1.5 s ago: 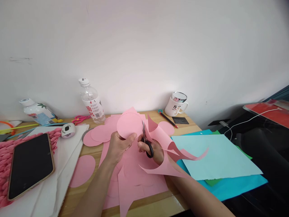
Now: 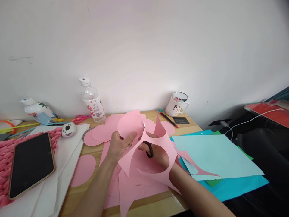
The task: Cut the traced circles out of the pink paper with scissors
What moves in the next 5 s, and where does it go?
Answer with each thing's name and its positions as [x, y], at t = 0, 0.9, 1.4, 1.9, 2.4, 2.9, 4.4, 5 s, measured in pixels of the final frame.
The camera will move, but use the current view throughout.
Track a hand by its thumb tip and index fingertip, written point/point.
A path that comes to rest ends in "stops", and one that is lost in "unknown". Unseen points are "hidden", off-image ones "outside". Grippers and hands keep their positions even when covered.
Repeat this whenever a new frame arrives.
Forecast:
black-handled scissors: [147, 143] [148, 146] [143, 145] [139, 144] [161, 150] [140, 151] [142, 144] [144, 142]
pink paper circle: [130, 126] [129, 125] [131, 126] [110, 120] [106, 119] [112, 121] [125, 118] [132, 121]
pink paper scrap with many round holes: [158, 148] [153, 147] [154, 148] [147, 139] [135, 143] [137, 136] [152, 131] [152, 131]
left hand: [139, 133]/[131, 141] [137, 132]/[132, 139] [138, 135]/[128, 145] [121, 124]/[122, 130] [116, 122]/[118, 123] [121, 124]/[123, 127] [129, 125]/[128, 127] [135, 128]/[134, 129]

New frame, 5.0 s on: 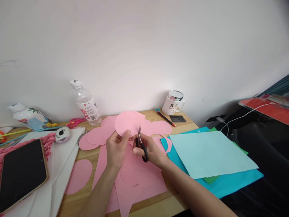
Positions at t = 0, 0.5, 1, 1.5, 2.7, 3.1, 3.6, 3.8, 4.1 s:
left hand: [131, 130]/[130, 131] [135, 134]/[133, 135] [135, 135]/[133, 136] [135, 134]/[133, 134] [136, 134]/[134, 135] [136, 135]/[133, 132] [133, 131]/[132, 134] [134, 132]/[133, 139] [135, 135]/[134, 143]
right hand: [132, 152]/[132, 143] [133, 148]/[140, 144] [133, 148]/[141, 144] [133, 147]/[141, 144] [134, 144]/[140, 144] [134, 145]/[138, 143] [133, 146]/[137, 145] [131, 148]/[135, 146] [132, 150]/[139, 145]

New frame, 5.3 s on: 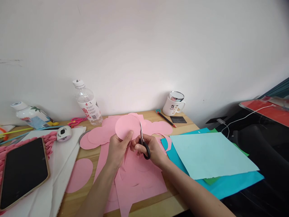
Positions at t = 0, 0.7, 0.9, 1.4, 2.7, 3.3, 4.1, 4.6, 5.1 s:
black-handled scissors: [143, 142] [144, 141] [144, 140] [143, 140] [144, 140] [144, 141] [145, 140] [144, 140] [150, 135]
pink paper circle: [128, 127] [129, 127] [129, 127] [128, 126] [129, 126] [130, 127] [130, 126] [129, 126] [112, 123]
left hand: [136, 133]/[134, 143] [136, 136]/[130, 147] [136, 136]/[131, 146] [135, 134]/[131, 144] [135, 134]/[128, 143] [136, 136]/[129, 148] [135, 135]/[129, 145] [134, 134]/[129, 143] [123, 127]/[121, 135]
right hand: [132, 147]/[137, 147] [134, 147]/[138, 143] [134, 146]/[137, 143] [133, 146]/[138, 146] [134, 145]/[136, 144] [133, 147]/[138, 144] [134, 146]/[136, 143] [134, 145]/[138, 146] [140, 134]/[143, 137]

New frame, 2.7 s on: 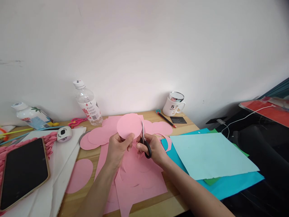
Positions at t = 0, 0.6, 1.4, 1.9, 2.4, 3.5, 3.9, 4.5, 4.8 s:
black-handled scissors: [144, 140] [144, 141] [145, 141] [145, 141] [150, 135] [154, 130] [139, 145] [131, 148] [138, 144]
pink paper circle: [130, 126] [130, 128] [130, 127] [129, 126] [112, 123] hidden hidden hidden hidden
left hand: [135, 135]/[129, 144] [137, 137]/[129, 148] [136, 135]/[129, 145] [135, 135]/[129, 144] [123, 127]/[121, 135] [112, 128]/[112, 122] [59, 145]/[46, 142] [51, 144]/[35, 136] [120, 148]/[125, 135]
right hand: [134, 146]/[136, 144] [133, 148]/[138, 145] [134, 146]/[136, 143] [134, 145]/[138, 147] [140, 134]/[143, 138] [147, 130]/[148, 131] [141, 146]/[135, 142] [134, 147]/[133, 150] [144, 146]/[137, 146]

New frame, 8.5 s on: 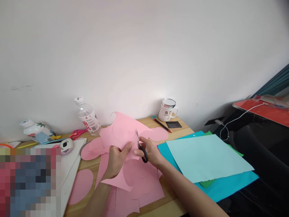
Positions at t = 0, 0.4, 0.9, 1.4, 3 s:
left hand: [133, 144]/[127, 154] [134, 141]/[131, 137] [138, 143]/[134, 136] [139, 143]/[136, 140] [130, 138]/[129, 134]
right hand: [132, 154]/[138, 148] [133, 150]/[138, 147] [134, 150]/[145, 147] unknown

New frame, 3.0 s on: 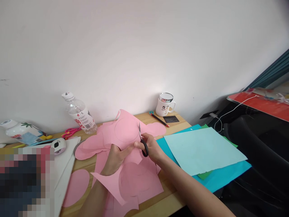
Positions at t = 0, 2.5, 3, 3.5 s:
black-handled scissors: [142, 141] [142, 140] [138, 144] [132, 152]
pink paper sheet with traced circles: [124, 133] hidden hidden [104, 137]
right hand: [132, 144]/[142, 143] [133, 140]/[138, 149] [128, 148]/[132, 149] [126, 158]/[122, 157]

